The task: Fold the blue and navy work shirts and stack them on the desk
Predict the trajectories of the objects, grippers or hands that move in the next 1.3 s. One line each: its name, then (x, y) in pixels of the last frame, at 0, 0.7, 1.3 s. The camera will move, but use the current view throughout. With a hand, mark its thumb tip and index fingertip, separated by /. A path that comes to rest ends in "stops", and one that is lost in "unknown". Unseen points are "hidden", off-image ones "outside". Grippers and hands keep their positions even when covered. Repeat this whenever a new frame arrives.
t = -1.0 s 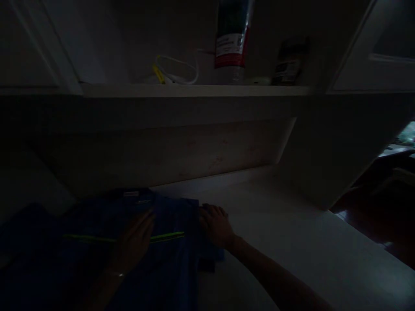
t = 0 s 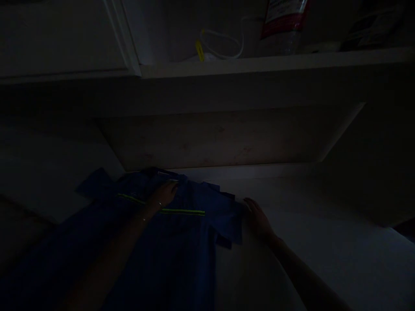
left hand: (176, 189)/(178, 185) outside outside
right hand: (245, 209)/(242, 201) outside/(278, 299) (285, 307)/(271, 285)

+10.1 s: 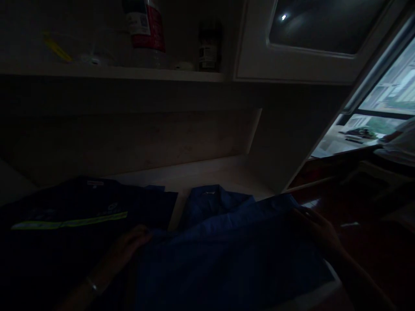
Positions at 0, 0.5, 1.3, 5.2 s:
blue work shirt with thin green stripe: (227, 255) (216, 228) (223, 193) (223, 193)
navy work shirt with white collar label: (68, 246) (68, 246) (68, 246) (138, 270)
left hand: (149, 230)/(150, 231) (166, 190)/(165, 194) (207, 191)/(201, 184) (63, 221)/(73, 222)

